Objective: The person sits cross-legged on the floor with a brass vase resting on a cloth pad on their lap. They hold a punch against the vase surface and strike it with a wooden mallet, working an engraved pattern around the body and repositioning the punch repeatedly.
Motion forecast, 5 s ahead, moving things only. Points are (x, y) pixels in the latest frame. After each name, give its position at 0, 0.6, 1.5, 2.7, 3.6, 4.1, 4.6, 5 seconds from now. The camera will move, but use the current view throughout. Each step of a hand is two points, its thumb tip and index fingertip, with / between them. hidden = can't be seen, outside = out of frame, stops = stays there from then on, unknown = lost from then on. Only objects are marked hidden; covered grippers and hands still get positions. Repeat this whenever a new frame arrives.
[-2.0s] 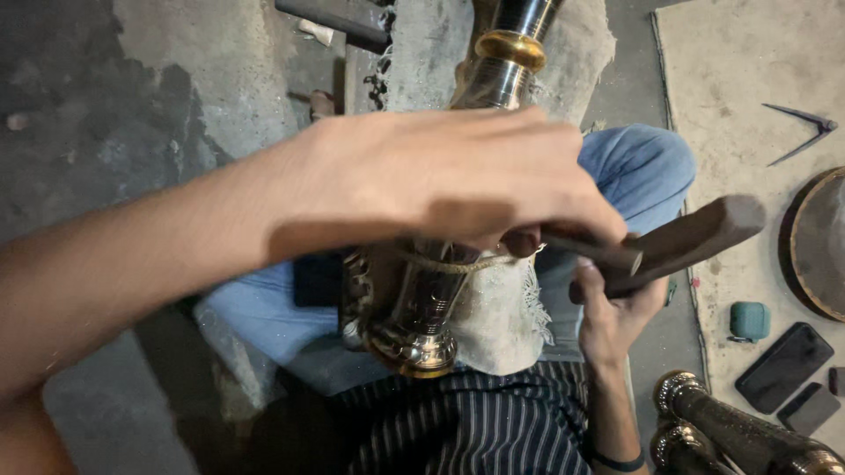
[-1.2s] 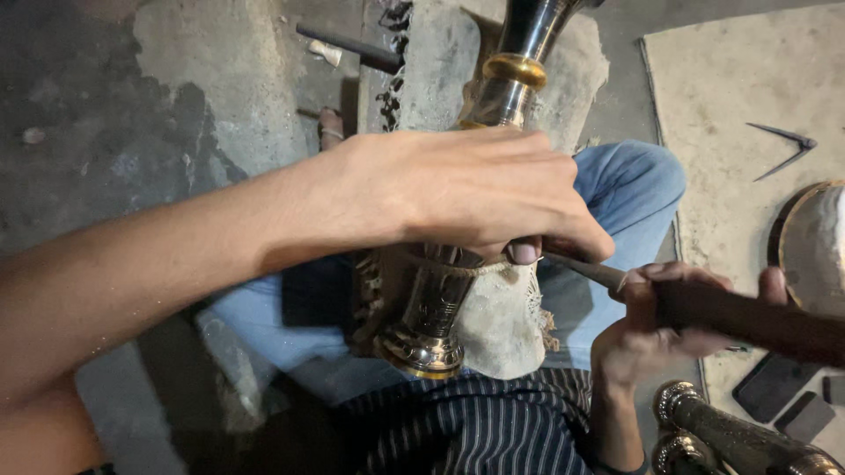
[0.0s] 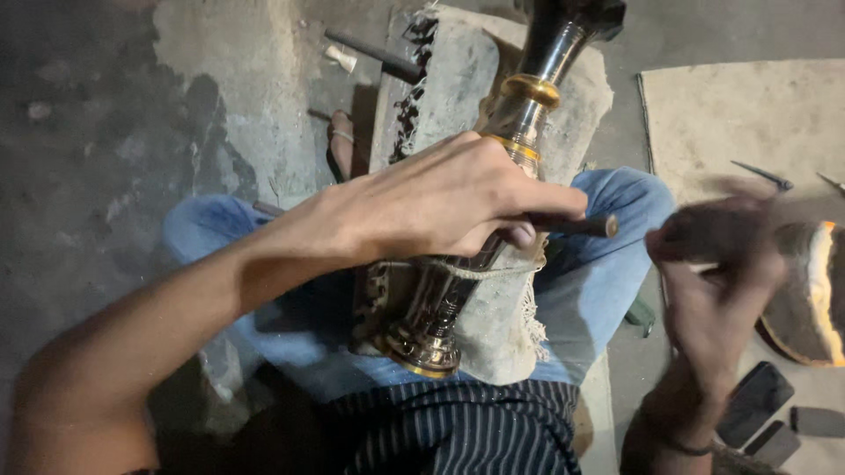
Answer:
metal engraving punch: (561, 224) (489, 193) (460, 190) (533, 189) (544, 208) (566, 237) (558, 265) (557, 226)
wooden mallet stick: (733, 227) (723, 26) (445, 15) (652, 156) (731, 192) (723, 228) (726, 292) (633, 220)
left hand: (522, 232)/(587, 208) (476, 197)/(486, 188) (465, 201)/(464, 209) (494, 208)/(526, 175) (506, 221)/(553, 200) (498, 216)/(594, 208) (508, 234)/(581, 238) (512, 208)/(605, 224)
right hand: (658, 245)/(745, 187) (635, 133)/(636, 42) (556, 103)/(473, 20) (627, 206)/(674, 159) (666, 193)/(710, 156) (653, 239)/(719, 181) (633, 243)/(721, 236) (598, 215)/(647, 179)

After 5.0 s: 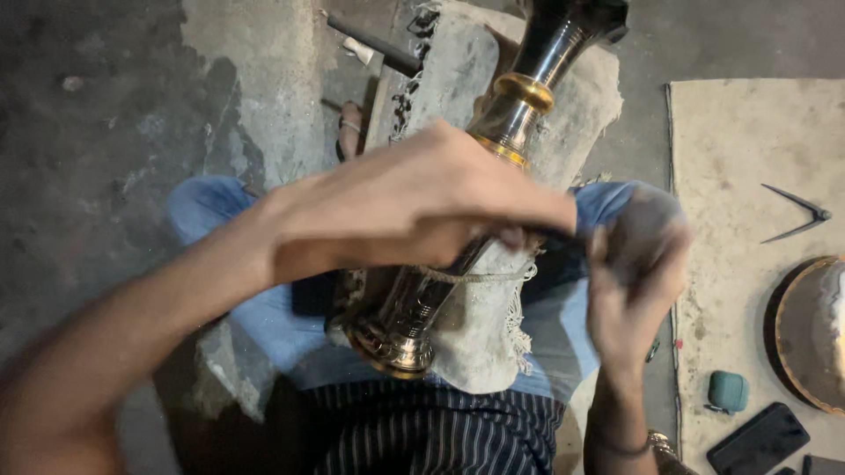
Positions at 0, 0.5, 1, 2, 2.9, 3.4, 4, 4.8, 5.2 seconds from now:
metal engraving punch: (544, 235) (435, 165) (472, 178) (508, 182) (552, 200) (568, 226) (557, 287) (556, 286) (587, 257)
wooden mallet stick: (640, 237) (662, 12) (729, 36) (779, 49) (776, 203) (657, 244) (739, 354) (616, 324) (681, 285)
left hand: (501, 212)/(593, 237) (459, 201)/(460, 186) (487, 194)/(479, 189) (503, 198)/(513, 174) (522, 210)/(562, 190) (521, 217)/(595, 216) (515, 262)/(561, 279) (521, 264)/(553, 280) (538, 235)/(593, 258)
right hand: (604, 229)/(658, 195) (622, 22)/(655, 14) (662, 70)/outside (705, 156)/(677, 74) (698, 232)/(747, 174) (669, 267)/(789, 245) (641, 294)/(739, 307) (595, 293)/(659, 284) (607, 293)/(625, 288)

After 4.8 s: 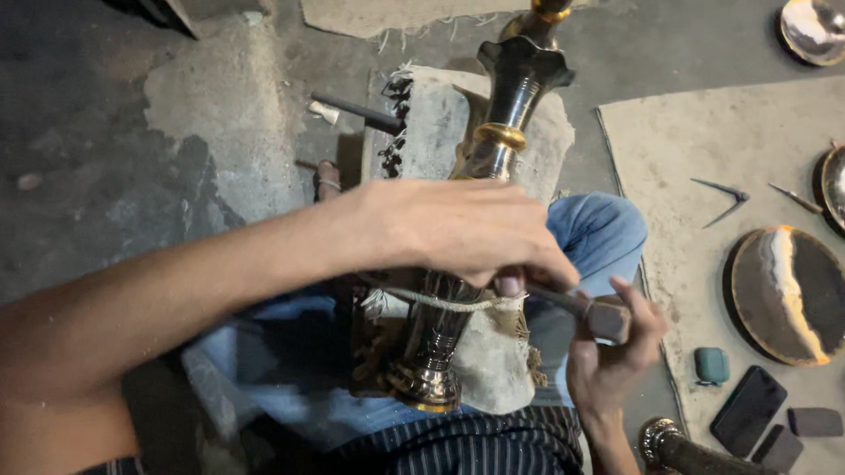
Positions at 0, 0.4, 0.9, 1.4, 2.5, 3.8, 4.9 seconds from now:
metal engraving punch: (552, 296) (573, 264) (568, 270) (537, 226) (448, 224) (469, 224) (547, 295)
wooden mallet stick: (607, 321) (650, 276) (644, 290) (760, 226) (556, 86) (578, 182) (712, 316)
left hand: (516, 281)/(548, 291) (526, 252)/(578, 264) (512, 242)/(588, 257) (510, 234)/(554, 217) (460, 232)/(455, 230) (471, 240)/(499, 228) (495, 252)/(567, 270)
right hand: (582, 296)/(636, 277) (589, 295)/(603, 288) (625, 291)/(663, 269) (701, 230)/(736, 217) (603, 156)/(617, 90) (660, 221)/(613, 144) (619, 289)/(695, 279)

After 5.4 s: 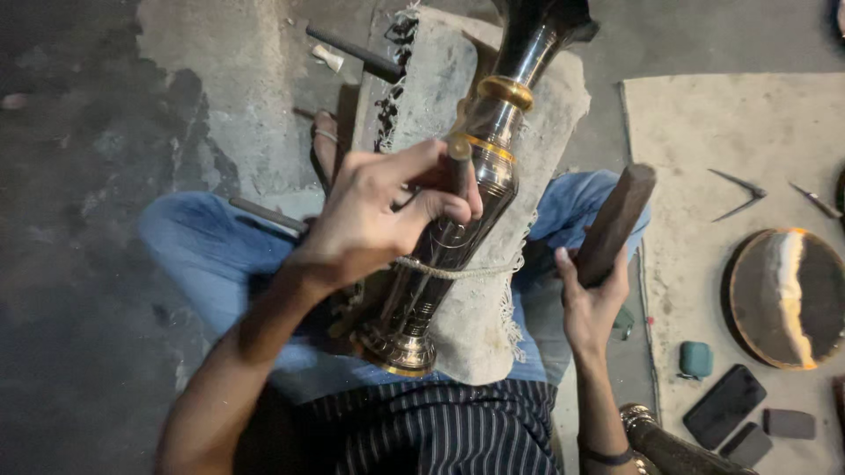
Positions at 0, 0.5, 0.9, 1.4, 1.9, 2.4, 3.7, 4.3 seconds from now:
metal engraving punch: (459, 177) (479, 190) (473, 188) (466, 187) (458, 185) hidden (584, 221) (576, 243)
wooden mallet stick: (614, 227) (581, 139) (534, 127) (466, 172) (505, 78) (412, 152) (666, 237) (654, 269)
left hand: (464, 194)/(475, 187) (478, 207)/(491, 184) (466, 213)/(469, 210) (445, 214)/(455, 197) (479, 190)/(471, 186) (469, 211)/(477, 190) (533, 200)/(605, 203) (555, 230)/(634, 233)
right hand: (569, 256)/(595, 237) (625, 180)/(606, 86) (637, 161)/(594, 108) (546, 167)/(479, 82) (643, 73)/(613, 29) (539, 87)/(461, 43) (602, 250)/(626, 244) (635, 261)/(671, 267)

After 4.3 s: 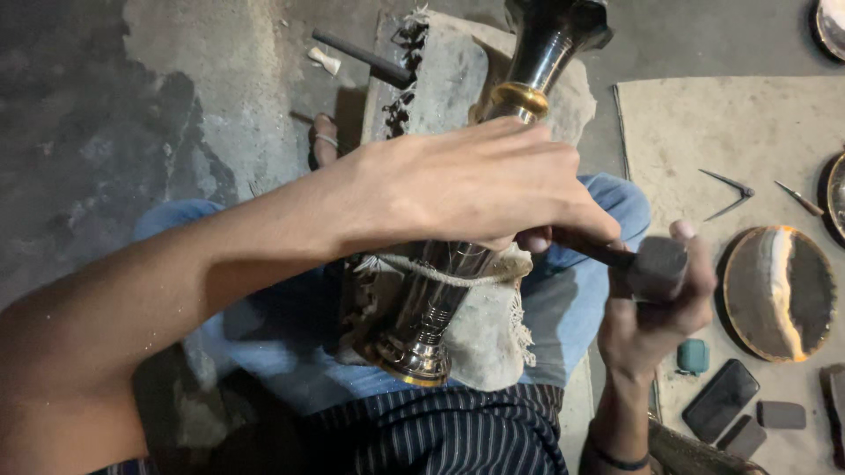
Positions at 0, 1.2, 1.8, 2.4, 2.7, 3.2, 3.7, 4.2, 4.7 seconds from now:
metal engraving punch: (588, 247) (571, 209) (531, 179) (481, 174) (474, 176) (428, 150) (524, 165) (579, 195) (570, 200)
wooden mallet stick: (656, 269) (758, 226) (763, 124) (492, 116) (527, 111) (648, 6) (567, 11) (604, 226) (684, 203)
left hand: (566, 234)/(646, 237) (509, 203)/(596, 184) (504, 194)/(537, 166) (474, 179)/(485, 165) (469, 188)/(477, 188) (448, 177)/(442, 166) (531, 189)/(544, 169) (532, 195)/(606, 175) (530, 199)/(567, 190)
right hand: (637, 262)/(672, 267) (668, 225)/(752, 184) (683, 136)/(747, 68) (606, 135)/(584, 57) (613, 139)/(536, 52) (595, 16)/outside (537, 34)/outside (549, 239)/(559, 237) (568, 214)/(591, 207)

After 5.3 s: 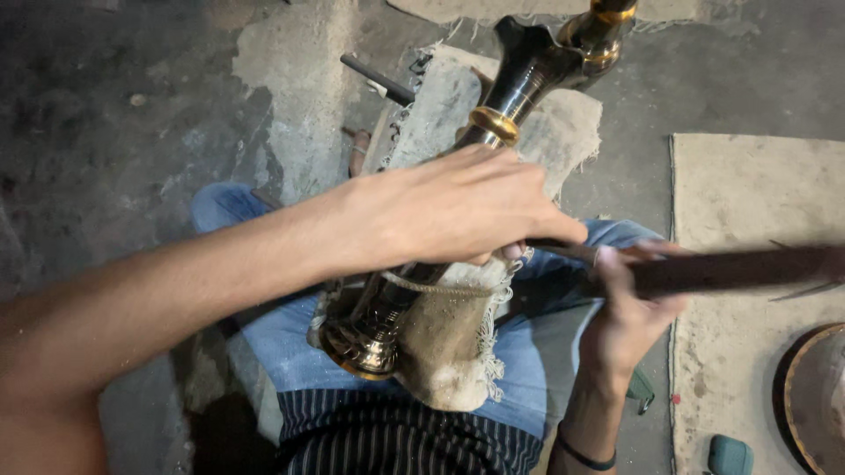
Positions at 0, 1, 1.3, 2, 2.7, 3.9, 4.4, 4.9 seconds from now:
metal engraving punch: (561, 248) (537, 149) (538, 171) (571, 198) (561, 217) (565, 217) (530, 177) (487, 162)
wooden mallet stick: (726, 272) (654, 271) (642, 265) (745, 220) (755, 267) (777, 266) (813, 148) (606, 43)
left hand: (507, 227)/(577, 231) (544, 181)/(617, 126) (511, 213)/(555, 148) (520, 194)/(592, 167) (516, 220)/(562, 198) (520, 218)/(583, 198) (500, 194)/(532, 166) (476, 184)/(493, 147)
right hand: (605, 262)/(643, 252) (581, 281)/(611, 261) (577, 288)/(616, 269) (700, 237)/(732, 201) (689, 252)/(821, 220) (683, 249)/(795, 223) (736, 157)/(832, 80) (652, 115)/(630, 80)

